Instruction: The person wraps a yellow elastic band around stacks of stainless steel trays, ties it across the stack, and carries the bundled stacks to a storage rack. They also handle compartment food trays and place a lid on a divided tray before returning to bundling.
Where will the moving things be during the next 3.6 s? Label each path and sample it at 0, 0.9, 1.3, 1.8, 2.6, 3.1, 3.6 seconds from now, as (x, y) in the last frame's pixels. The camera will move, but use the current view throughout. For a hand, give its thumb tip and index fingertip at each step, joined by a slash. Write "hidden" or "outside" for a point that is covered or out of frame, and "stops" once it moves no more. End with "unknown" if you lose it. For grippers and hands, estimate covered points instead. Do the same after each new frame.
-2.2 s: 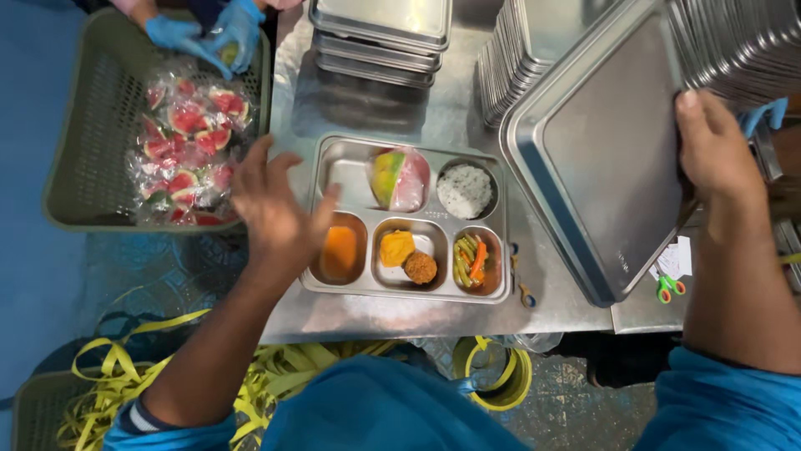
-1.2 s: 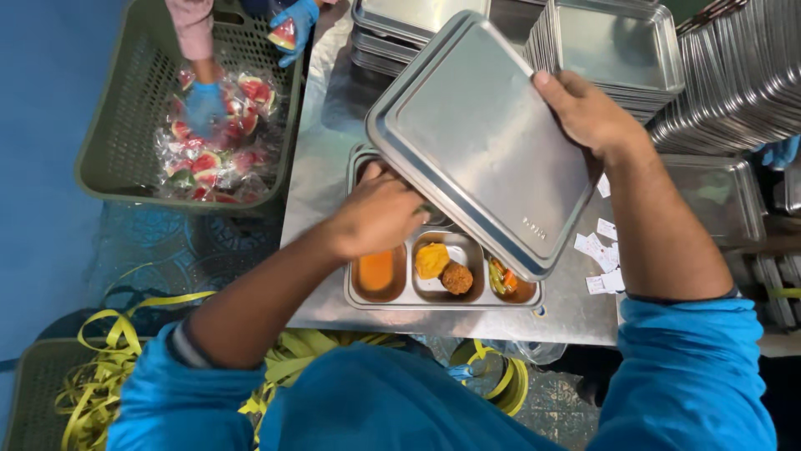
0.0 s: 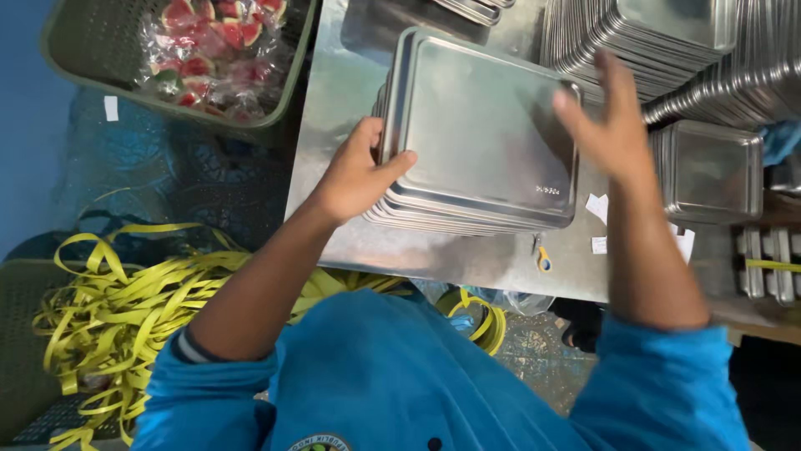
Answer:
steel tray lid: (486, 129) (486, 158) stops
stack of steel meal trays: (473, 157) (464, 171) stops
white paper label: hidden hidden (440, 306) (530, 168) (516, 168) stops
yellow strap: hidden hidden hidden hidden hidden (282, 330) (183, 194)
left hand: (407, 160)/(389, 136) (207, 219)/(209, 214) (233, 208)/(232, 204) (398, 154)/(391, 131) (301, 306)/(309, 289) (269, 353)/(272, 339) (231, 99)/(224, 60)
right hand: (542, 104)/(583, 57) (433, 282)/(437, 263) (439, 314)/(437, 314) (564, 178)/(565, 194) (555, 172)/(570, 177) (604, 266)/(596, 281) (574, 162)/(557, 170)

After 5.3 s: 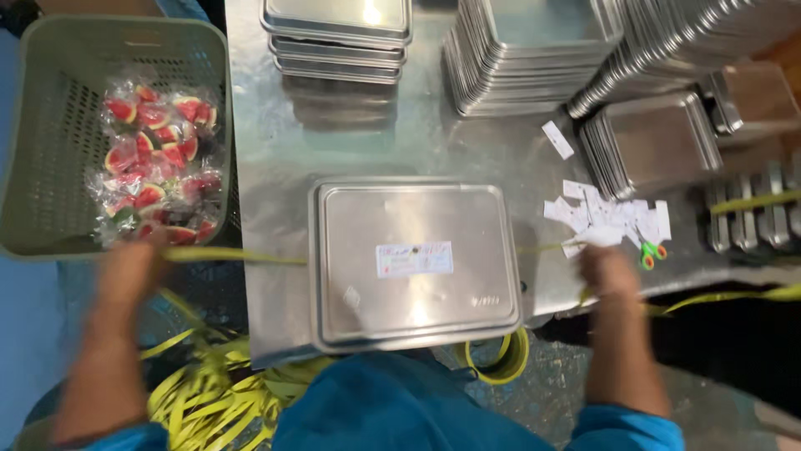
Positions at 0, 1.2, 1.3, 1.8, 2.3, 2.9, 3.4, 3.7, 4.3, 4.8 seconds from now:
steel tray lid: (416, 263) (416, 263) (416, 263) (387, 274) (308, 279) (429, 276) stops
stack of steel meal trays: (416, 268) (416, 268) (416, 268) (386, 282) (340, 285) (424, 277) stops
yellow strap: (269, 258) (477, 193) (461, 196) (384, 264) (331, 274) (425, 259) (391, 254) (384, 253) (394, 245) (404, 246)
left hand: (174, 263)/(182, 237) (383, 261)/(382, 248) (375, 266)/(376, 253) (349, 271)/(349, 243) (268, 269)/(267, 247) (394, 271)/(396, 249) (378, 273)/(380, 269) (386, 253)/(383, 265) (387, 232)/(385, 239) (399, 206)/(382, 207)
right hand: (590, 250)/(581, 251) (602, 122)/(592, 115) (531, 129)/(524, 125) (434, 217)/(423, 209) (424, 287)/(410, 277) (503, 407)/(473, 366) (351, 205)/(370, 178) (413, 233)/(384, 196) (406, 267)/(408, 227) (439, 305)/(452, 279)

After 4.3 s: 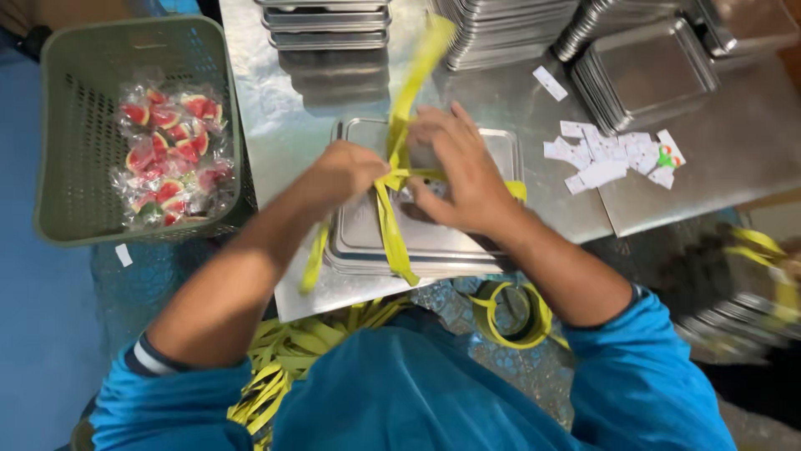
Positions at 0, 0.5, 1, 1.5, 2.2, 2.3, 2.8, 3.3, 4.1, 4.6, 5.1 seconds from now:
yellow strap: (396, 178) (406, 178) (400, 166) (419, 203) (418, 187) (420, 189) (417, 200) (430, 183) (407, 176) (412, 177) (406, 202)
left hand: (389, 171)/(388, 180) (397, 143)/(381, 149) (393, 85)/(376, 96) (378, 85)/(365, 106) (411, 174)/(412, 184) (397, 167)/(395, 160) (381, 139)/(378, 165) (430, 228)/(421, 190) (404, 180)/(400, 170) (406, 179)/(399, 184) (365, 207)/(374, 213)
right hand: (408, 191)/(405, 150) (444, 225)/(455, 201) (450, 264)/(461, 269) (493, 330)/(511, 332) (437, 193)/(425, 177) (443, 190)/(436, 183) (457, 215)/(431, 188) (445, 216)/(429, 196) (425, 219)/(425, 192) (418, 222)/(425, 204) (501, 269)/(508, 256)

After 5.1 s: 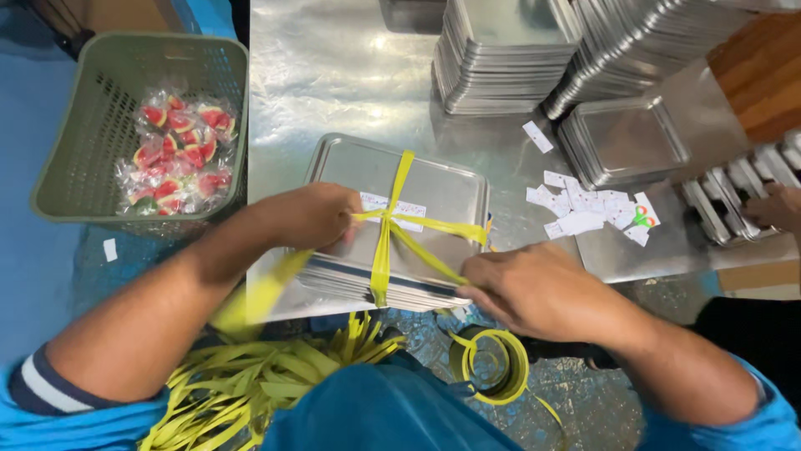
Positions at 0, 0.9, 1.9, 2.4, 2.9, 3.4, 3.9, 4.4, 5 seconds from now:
yellow strap: (388, 215) (390, 197) (364, 203) (355, 205) (356, 218) (354, 221) (376, 224) stops
left hand: (351, 218)/(359, 226) (383, 221)/(381, 220) (355, 215)/(353, 211) (340, 214)/(337, 213) (322, 202)/(310, 205) (310, 194)/(297, 197) (343, 191)/(328, 195) (325, 165)/(316, 180) (290, 132)/(267, 138)
right hand: (467, 284)/(476, 274) (401, 223)/(395, 208) (377, 228)/(378, 215) (369, 230)/(373, 221) (372, 244)/(377, 229) (370, 229)/(372, 220) (390, 236)/(387, 226) (387, 246)/(398, 247) (390, 263)/(412, 263)

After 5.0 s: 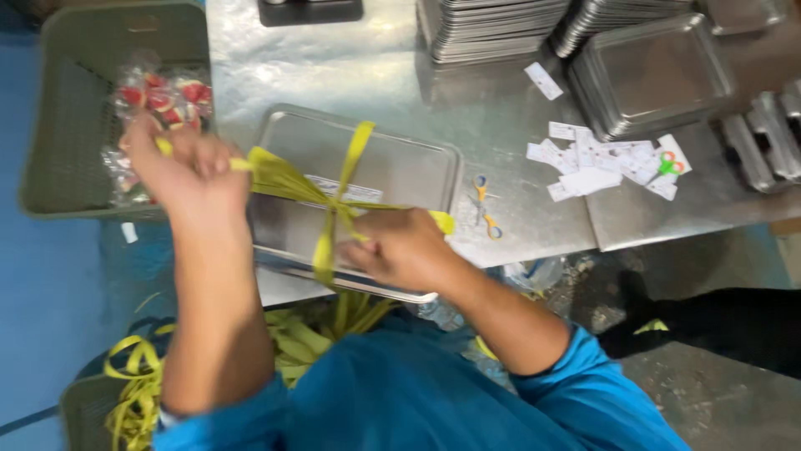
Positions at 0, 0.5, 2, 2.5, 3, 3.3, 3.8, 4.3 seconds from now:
steel tray lid: (350, 200) (341, 205) outside (412, 344) (346, 232) hidden hidden hidden
stack of steel meal trays: (350, 205) (338, 209) outside (419, 355) (355, 252) (363, 251) (375, 262) hidden
yellow strap: (335, 204) (313, 208) outside (403, 351) (364, 239) (377, 226) (370, 264) hidden
left hand: (223, 105)/(199, 115) (229, 79)/(188, 61) (392, 405)/(416, 364) (334, 274)/(348, 231) (299, 253)/(317, 209) (287, 249)/(305, 202) (327, 286)/(339, 236) (347, 272)/(343, 243)
right hand: (342, 249)/(371, 247) (349, 244)/(361, 249) outside (383, 351)/(386, 352) (321, 243)/(319, 242) (328, 242)/(336, 237) (338, 239)/(369, 237) (350, 330)/(356, 314)

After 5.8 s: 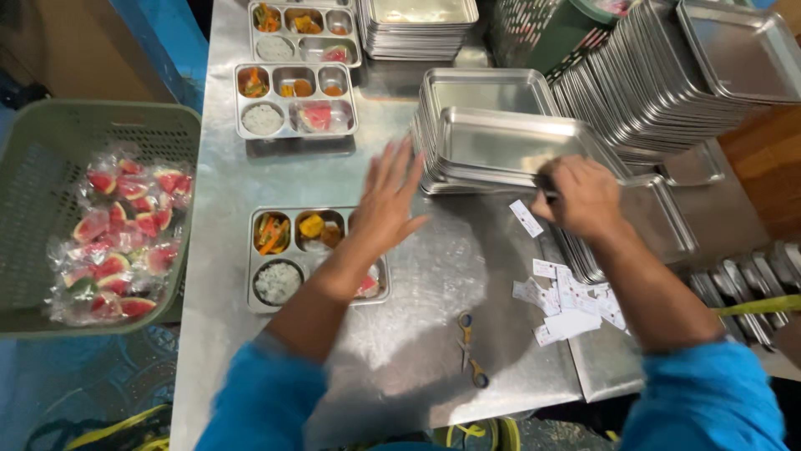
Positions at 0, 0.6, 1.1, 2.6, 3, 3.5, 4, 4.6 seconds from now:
bunch of steel lids: (523, 150) (469, 372) (407, 369) (360, 303) (547, 310) (586, 388) (563, 381) (388, 310)
compartment tray with food: (315, 259) (315, 259) (315, 259) (315, 259) (310, 330) (331, 324) (322, 346) (304, 346)
left hand: (428, 222)/(412, 157) (410, 359)/(396, 334) (349, 359)/(332, 335) (282, 331)/(283, 336) (342, 350)/(345, 338) (376, 372)/(380, 358) (338, 392)/(341, 383) (349, 410)/(352, 391)
right hand: (545, 193)/(553, 179) (578, 387)/(561, 361) (464, 363)/(498, 320) (420, 285)/(410, 291) (491, 332)/(469, 311) (508, 397)/(497, 352) (495, 387)/(477, 351) (448, 309)/(426, 310)

